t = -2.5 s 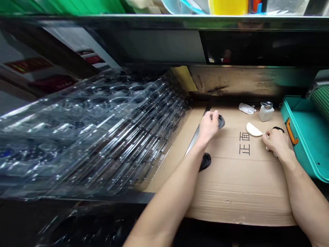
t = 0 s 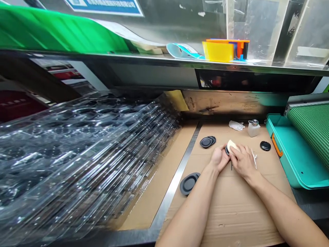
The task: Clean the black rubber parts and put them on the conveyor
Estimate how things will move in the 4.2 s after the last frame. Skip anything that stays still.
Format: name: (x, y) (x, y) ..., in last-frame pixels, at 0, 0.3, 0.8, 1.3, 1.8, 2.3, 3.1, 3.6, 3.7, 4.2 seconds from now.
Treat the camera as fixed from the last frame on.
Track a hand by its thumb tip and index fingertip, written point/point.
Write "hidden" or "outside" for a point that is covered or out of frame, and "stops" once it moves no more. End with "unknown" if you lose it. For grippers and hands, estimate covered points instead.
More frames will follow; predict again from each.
black oval rubber part: (227, 150) (229, 151) (231, 149) (229, 151) (234, 147) (233, 150) stops
cream half-round sponge: (232, 146) (234, 145) (237, 141) (233, 144) (233, 148) (239, 150) (237, 147) stops
left hand: (228, 143)/(232, 138) (228, 144)/(231, 141) (229, 145)/(232, 142) (230, 145)/(236, 141) (230, 143)/(237, 142) (231, 143)/(239, 142) (230, 143)/(236, 141) stops
right hand: (232, 152)/(230, 146) (233, 152)/(231, 146) (234, 153)/(232, 147) (232, 154)/(230, 147) (234, 154)/(231, 147) (238, 151)/(237, 146) (237, 149)/(240, 145) (237, 149)/(239, 145) stops

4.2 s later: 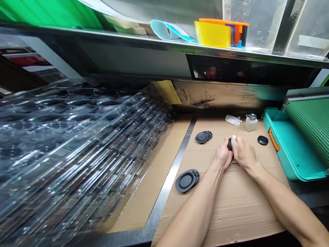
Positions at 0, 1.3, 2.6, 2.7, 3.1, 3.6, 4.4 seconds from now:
black oval rubber part: (230, 144) (225, 142) (237, 153) (237, 154) (238, 155) (237, 154) hidden
cream half-round sponge: (234, 140) (248, 136) stops
thin tool wrapped in white cloth: hidden (247, 157) (241, 147) (241, 148) (241, 149) (242, 149) (244, 146)
left hand: (228, 137)/(233, 136) (218, 135)/(230, 138) (237, 138)/(241, 154) stops
right hand: (234, 144)/(235, 141) (243, 151)/(247, 155) (240, 147)/(243, 151) (240, 147)/(243, 152) (241, 148)/(243, 152) (242, 148)/(244, 154) (240, 146)/(238, 146)

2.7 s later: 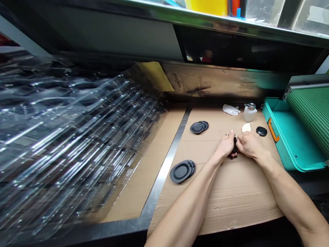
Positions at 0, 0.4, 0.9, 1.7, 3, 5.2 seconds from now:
thin tool wrapped in white cloth: (239, 140) (239, 141) (240, 141) (242, 138) (245, 136) (245, 136)
right hand: (238, 139)/(240, 144) (238, 139)/(240, 144) (239, 140)/(242, 146) (237, 137)/(236, 138) (239, 135)/(239, 137) (243, 135)/(241, 136)

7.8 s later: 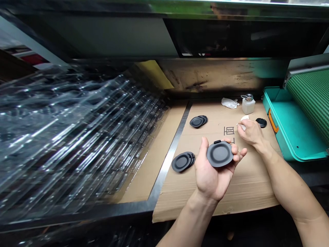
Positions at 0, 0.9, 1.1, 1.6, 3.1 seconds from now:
black oval rubber part: (220, 154) (229, 136) (230, 134) (231, 133) (227, 126)
thin tool wrapped in white cloth: (243, 127) (236, 128) (236, 129) (236, 129) hidden
right hand: (240, 126)/(239, 128) (233, 126)/(232, 126) (234, 127)/(233, 130) (233, 128)/(232, 130) (241, 133)/(240, 132)

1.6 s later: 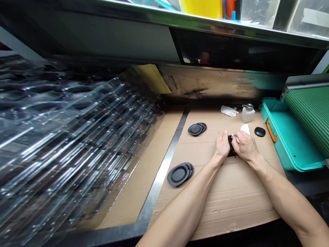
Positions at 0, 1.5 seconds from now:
left hand: (226, 131)/(230, 141) (240, 141)/(222, 121)
right hand: (234, 138)/(233, 140) (240, 142)/(239, 142)

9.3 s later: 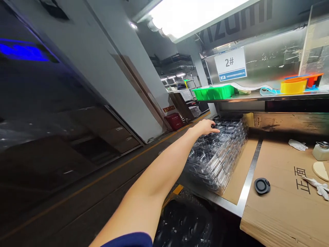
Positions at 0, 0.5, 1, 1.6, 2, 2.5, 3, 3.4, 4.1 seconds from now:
cream half-round sponge: (321, 171) (321, 171) (321, 171) (320, 168) (319, 166) (318, 164) (301, 164) (297, 165) (298, 163)
black oval rubber part: hidden hidden outside outside outside (301, 166) (298, 164) stops
left hand: (220, 131)/(215, 125) (235, 128)/(228, 124) (283, 181)/(279, 162) outside outside (294, 153)/(304, 158) (293, 159)/(301, 158) stops

